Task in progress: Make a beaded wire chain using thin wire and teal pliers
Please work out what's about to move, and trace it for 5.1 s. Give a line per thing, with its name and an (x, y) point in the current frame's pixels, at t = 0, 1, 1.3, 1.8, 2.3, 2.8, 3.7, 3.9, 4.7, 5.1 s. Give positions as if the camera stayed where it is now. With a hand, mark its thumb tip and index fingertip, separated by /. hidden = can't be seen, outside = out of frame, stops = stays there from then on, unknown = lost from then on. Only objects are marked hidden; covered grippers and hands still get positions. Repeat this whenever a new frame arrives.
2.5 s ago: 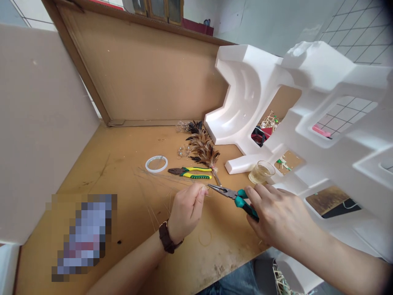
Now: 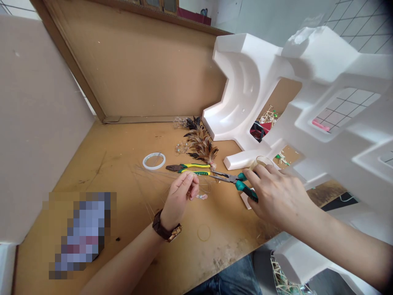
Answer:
teal needle-nose pliers: (238, 181) (208, 202) stops
thin wire with clear beads: (202, 194) (206, 190) (206, 189) (202, 192) (199, 190) (201, 189) (203, 182) (204, 183) (195, 198) (195, 198)
left hand: (193, 175)/(197, 184) (193, 172)/(198, 177) (192, 172)/(196, 177) (193, 173)/(198, 177) (187, 170)/(191, 173) (193, 172)/(197, 178) (202, 178)/(199, 188) (203, 178)/(205, 182) (194, 171)/(195, 175) (193, 171)/(194, 176)
right hand: (249, 189)/(250, 180) (210, 210)/(212, 200) (210, 210)/(207, 194) (206, 184)/(208, 187) (208, 189)/(209, 191) (208, 184)/(208, 183) (208, 177)/(210, 179) (206, 175)/(211, 177) (205, 198)/(202, 194) (198, 205)/(197, 201)

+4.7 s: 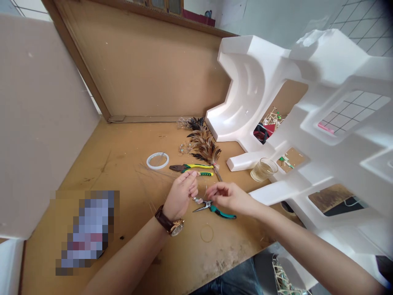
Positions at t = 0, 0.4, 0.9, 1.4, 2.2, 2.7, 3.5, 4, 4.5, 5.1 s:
thin wire with clear beads: (200, 198) (199, 198) (203, 199) (206, 191) (208, 193) (213, 194) (213, 204) (208, 188) (209, 188) (204, 185)
left hand: (199, 172)/(200, 175) (198, 172)/(199, 176) (202, 173)/(201, 179) (205, 177)/(204, 182) (202, 175)/(201, 181) (207, 178)/(214, 186) (209, 185)/(215, 188) (205, 173)/(210, 173) (206, 173)/(211, 173) (201, 171)/(205, 170)
right hand: (209, 199)/(207, 195) (202, 206)/(201, 201) (207, 190)/(211, 190) (221, 174)/(219, 171) (213, 178)/(215, 183) (220, 177)/(223, 180) (225, 179)/(224, 179) (201, 242)/(181, 235) outside (242, 233)/(243, 243)

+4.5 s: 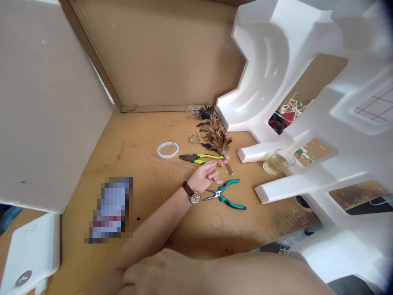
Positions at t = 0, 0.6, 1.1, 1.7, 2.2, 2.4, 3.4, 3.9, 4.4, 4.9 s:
thin wire with clear beads: (220, 179) (215, 175) (215, 176) (218, 176) (216, 176) (214, 177) (196, 161) (202, 168) (207, 172) (212, 179)
left hand: (217, 164)/(222, 164) (212, 161)/(216, 161) (212, 162)/(217, 161) (213, 160)/(221, 161) (212, 159)/(219, 161) (209, 158)/(217, 163) (189, 143)/(196, 144) (197, 148)/(203, 150) (203, 152)/(208, 157) (211, 159)/(210, 169)
right hand: outside (254, 226)/(254, 235) (293, 282)/(286, 286) (236, 171)/(233, 171) (232, 173)/(230, 174) (233, 174)/(230, 175) (213, 172)/(216, 172) (211, 175)/(212, 169) (229, 160)/(224, 159) (224, 154)/(223, 155)

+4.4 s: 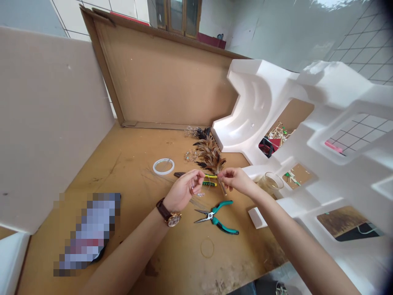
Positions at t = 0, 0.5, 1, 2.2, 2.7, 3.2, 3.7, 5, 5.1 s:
thin wire with clear beads: (201, 191) (206, 198) (208, 197) (207, 205) (206, 206) (210, 205) (211, 206) (212, 210) (212, 210)
left hand: (199, 172)/(204, 176) (206, 179)/(204, 189) (207, 180)/(212, 175) (201, 183)/(216, 174) (197, 178)/(214, 170) (204, 188)/(216, 173) (210, 193)/(219, 173) (216, 195)/(222, 181) (216, 195)/(222, 180)
right hand: (222, 180)/(218, 178) (218, 174)/(217, 175) (223, 172)/(222, 172) (220, 177)/(218, 177) (211, 212)/(207, 207) (213, 193)/(213, 196) (216, 192)/(217, 189) (221, 192)/(220, 204) (221, 193)/(220, 203)

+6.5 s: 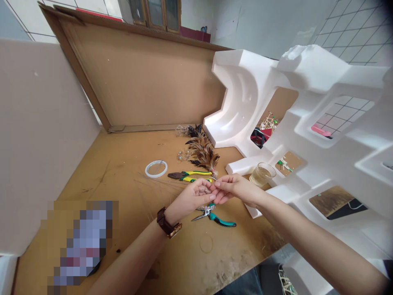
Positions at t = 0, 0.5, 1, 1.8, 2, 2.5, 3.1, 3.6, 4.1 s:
thin wire with clear beads: (208, 203) (207, 205) (209, 206) (211, 202) (211, 202) (212, 205) (218, 196) (217, 200) (217, 211)
left hand: (219, 195)/(214, 191) (211, 191)/(209, 190) (218, 196)/(211, 195) (211, 187)/(209, 186) (214, 189)/(209, 186) (219, 196)/(215, 195) (207, 183)/(207, 186) (208, 184)/(208, 188) (210, 193)/(219, 193)
right hand: (213, 183)/(211, 191) (215, 191)/(212, 194) (214, 196)/(210, 192) (216, 187)/(213, 187) (217, 187)/(215, 189) (218, 187)/(221, 191) (226, 181)/(229, 183) (224, 182)/(225, 184) (221, 186)/(221, 189)

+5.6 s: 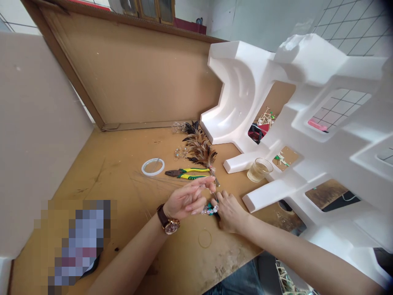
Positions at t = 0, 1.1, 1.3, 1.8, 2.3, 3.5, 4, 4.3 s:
teal needle-nose pliers: (212, 209) (231, 194) (230, 195) (231, 195) (230, 195) (231, 197) (231, 200) (231, 201)
thin wire with clear beads: (210, 208) (204, 200) stops
left hand: (200, 188)/(213, 180) (191, 178)/(205, 170) (192, 178)/(205, 170) (191, 178)/(204, 169) (191, 178)/(204, 168) (191, 177)/(202, 168) (191, 178)/(202, 168) (192, 179)/(204, 171)
right hand: (219, 221)/(215, 206) (243, 209)/(231, 200) (242, 208)/(232, 202) (241, 209)/(232, 204) (241, 209)/(233, 205) (240, 212)/(236, 210) (241, 214)/(236, 212) (241, 216)/(237, 214)

